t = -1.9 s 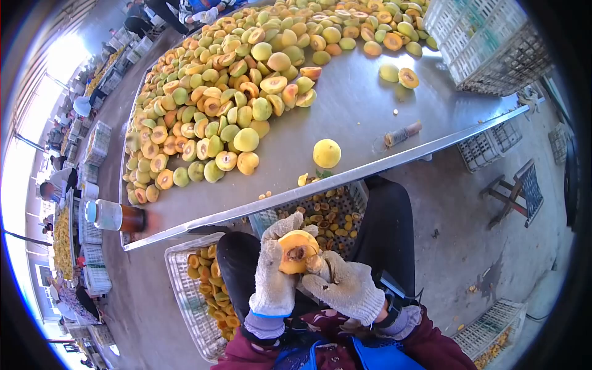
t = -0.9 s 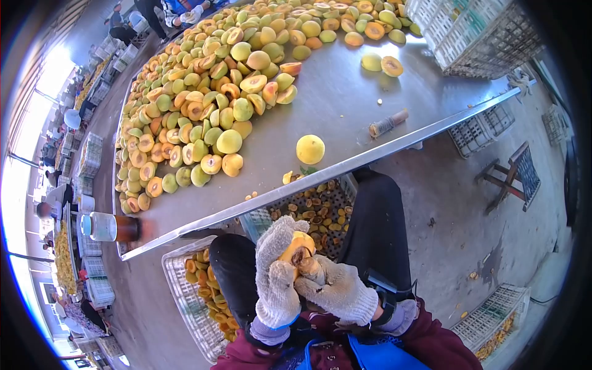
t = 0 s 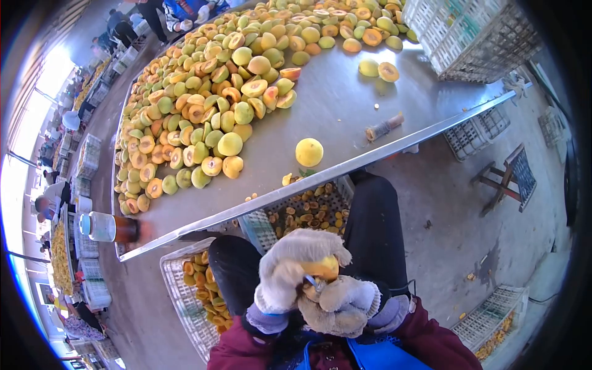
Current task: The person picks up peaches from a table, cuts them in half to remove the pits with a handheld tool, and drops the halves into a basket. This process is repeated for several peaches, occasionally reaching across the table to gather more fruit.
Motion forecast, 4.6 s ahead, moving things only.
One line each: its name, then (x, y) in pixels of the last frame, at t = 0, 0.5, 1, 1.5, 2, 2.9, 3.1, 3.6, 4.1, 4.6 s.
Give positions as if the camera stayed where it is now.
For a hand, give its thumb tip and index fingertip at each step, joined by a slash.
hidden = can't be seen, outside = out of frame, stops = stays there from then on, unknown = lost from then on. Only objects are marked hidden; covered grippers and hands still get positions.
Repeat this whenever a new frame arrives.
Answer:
metal loop pitting tool: (314, 286) (288, 264) (296, 247) (300, 259) (304, 275) (297, 251) (305, 245) (305, 254) (307, 256) (314, 264)
yellow-orange peach half: (233, 166) (233, 166) (251, 191) (289, 242) (310, 260) hidden hidden hidden hidden hidden
yellow-green peach half with pale kernel: (230, 144) (230, 144) (230, 144) (230, 144) (230, 144) (230, 144) (273, 167) (289, 240) (296, 237) (298, 242)
left hand: (298, 280)/(327, 244) (197, 234)/(186, 224) (231, 179)/(252, 169) (267, 234)/(288, 218) (305, 244)/(321, 246) (257, 165)/(240, 156) (278, 162)/(268, 154) (277, 225)/(299, 219) (284, 223)/(305, 217) (306, 253)/(300, 220)
right hand: (327, 299)/(309, 312) (287, 289)/(294, 298) (285, 267)/(292, 270) (289, 274)/(301, 262) (303, 286)/(299, 297) (289, 274)/(297, 279) (293, 267)/(297, 269) (294, 273)/(305, 264) (298, 275)/(295, 278) (303, 283)/(310, 293)

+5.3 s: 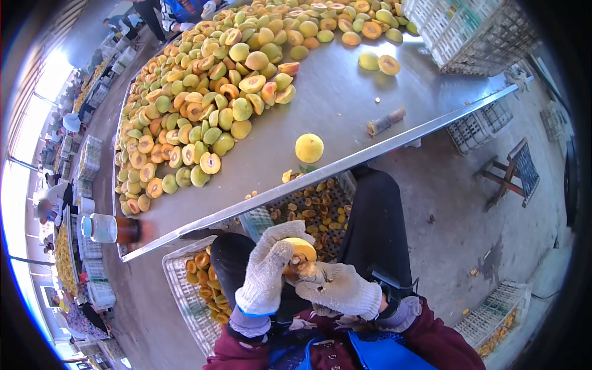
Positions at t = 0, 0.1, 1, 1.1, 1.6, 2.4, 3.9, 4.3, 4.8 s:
metal loop pitting tool: (307, 269) (308, 271) (318, 263) (327, 251) (300, 278) (310, 275) stops
yellow-green peach half with pale kernel: (297, 256) (295, 259) (277, 274) (282, 284) (261, 288) (289, 285) (308, 272) (303, 270) (278, 269)
left hand: (289, 248)/(298, 228) (289, 254)/(300, 232) (276, 255)/(287, 230) (300, 275)/(297, 243) (254, 263)/(279, 236) (296, 248)/(306, 227) (306, 240)/(315, 235) (306, 241)/(313, 231) (254, 233)/(291, 225)
right hand: (298, 287)/(302, 289) (300, 290)/(305, 285) (301, 282)/(308, 269) (310, 271)/(316, 253) (289, 294)/(302, 283) (299, 296)/(305, 300) (298, 289)/(306, 297) (298, 291)/(303, 297) (302, 288)/(308, 281)

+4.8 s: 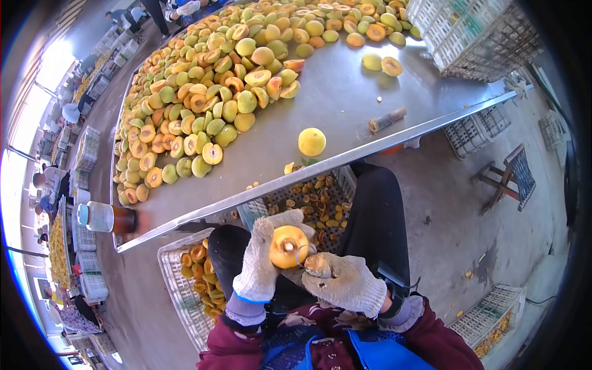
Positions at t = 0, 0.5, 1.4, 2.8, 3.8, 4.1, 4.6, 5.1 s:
metal loop pitting tool: (313, 264) (311, 269) hidden hidden (309, 260) (294, 274) (305, 251) (314, 240)
yellow-green peach half with pale kernel: (289, 247) (301, 257) hidden hidden (190, 266) hidden hidden hidden
yellow peach half with leaf: (312, 142) (312, 142) (312, 142) (312, 142) (312, 142) (312, 142) (312, 142) (299, 142)
left hand: (259, 219)/(294, 214) (274, 227)/(311, 221) (330, 254)/(330, 230) (326, 250)/(334, 230) (181, 257)/(183, 248) (263, 286)/(246, 255) (280, 202)/(270, 178) (296, 153)/(284, 134)
right hand: (304, 277)/(309, 272) (303, 280)/(310, 274) (313, 289)/(318, 303) (316, 293)/(312, 304) (299, 288)/(304, 293) (282, 293)/(291, 292) (291, 267)/(296, 265) (301, 264)/(303, 257)

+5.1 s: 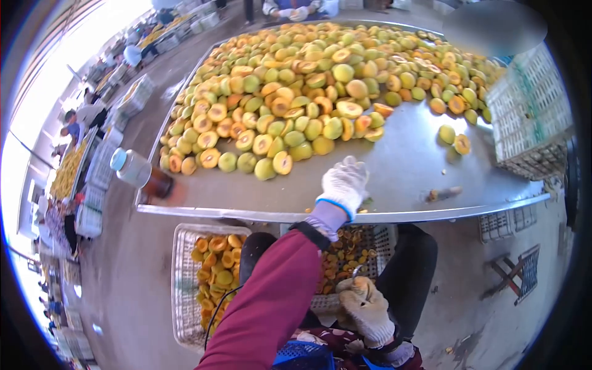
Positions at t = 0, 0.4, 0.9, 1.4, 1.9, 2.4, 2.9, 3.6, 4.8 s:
metal loop pitting tool: (359, 279) (356, 283) (357, 282) (356, 287) (360, 307) (359, 301) (350, 307) (354, 261) (335, 258)
yellow peach half with leaf: (370, 186) (361, 182) (353, 266) (371, 274) (358, 288) (373, 289) (344, 269) (276, 279) hidden
left hand: (363, 195)/(359, 173) (370, 185)/(363, 171) (341, 238)/(362, 241) (371, 268)/(376, 241) (381, 278)/(383, 274) (375, 262)/(386, 264) (345, 246)/(355, 235) (276, 266)/(280, 243) (352, 163)/(351, 140)
right hand: (341, 297)/(342, 291) (341, 296)/(344, 284) (344, 294)/(354, 288) (344, 303)/(344, 301) (346, 325)/(344, 334) (352, 327)/(349, 327) (348, 337)/(342, 341) (344, 274)/(356, 264) (337, 271)/(346, 262)

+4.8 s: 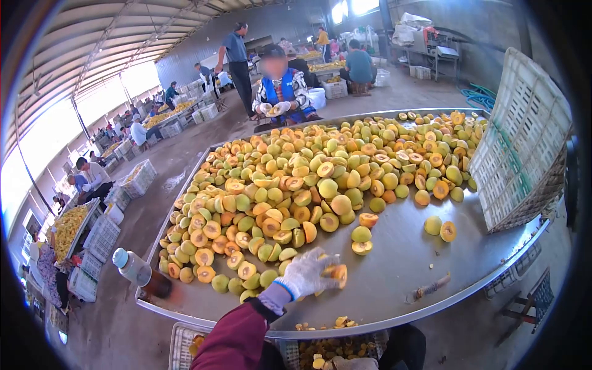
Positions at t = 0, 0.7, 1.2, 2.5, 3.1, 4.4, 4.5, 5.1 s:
metal loop pitting tool: (324, 364) (324, 365) (328, 360) outside outside outside stops
left hand: (336, 283)/(335, 261) (291, 290)/(286, 274) (275, 299)/(280, 284) outside outside outside outside outside
right hand: outside/(335, 365) outside/(334, 365) (328, 368)/(339, 364) outside outside outside outside outside

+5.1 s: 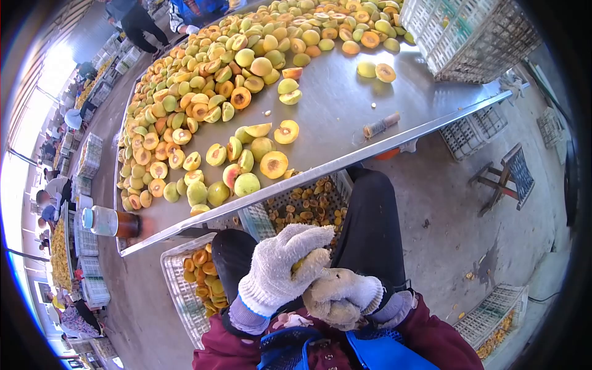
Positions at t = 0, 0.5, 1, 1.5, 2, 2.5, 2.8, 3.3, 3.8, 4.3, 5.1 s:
metal loop pitting tool: (310, 269) (309, 268) (311, 270) (312, 272) (296, 270) (301, 239) (285, 244) (286, 246) (289, 250) (292, 258) (303, 261)
yellow peach half with pit: (301, 265) (310, 255) (294, 262) (317, 253) (236, 253) (193, 249) hidden hidden hidden hidden hidden
pale green peach half: (197, 193) (197, 193) (197, 193) (197, 193) (197, 193) (197, 193) (195, 189) (249, 216) (259, 232) (276, 250) (297, 249)
left hand: (316, 249)/(320, 233) (305, 237)/(316, 228) (319, 256)/(326, 243) (318, 247)/(327, 235) (305, 240)/(316, 232) (196, 244)/(189, 233) (201, 193)/(192, 174) (240, 209)/(257, 207) (238, 217)/(258, 208) (240, 230)/(281, 218) (295, 230)/(298, 219)
right hand: (311, 292)/(310, 302) (308, 293)/(308, 305) (320, 284)/(309, 299) (326, 279)/(320, 306) (307, 276)/(307, 297) (292, 265)/(297, 272) (276, 264)/(289, 264) (274, 260)/(291, 250) (280, 264)/(299, 254) (279, 277)/(294, 263) (295, 280)/(302, 295)

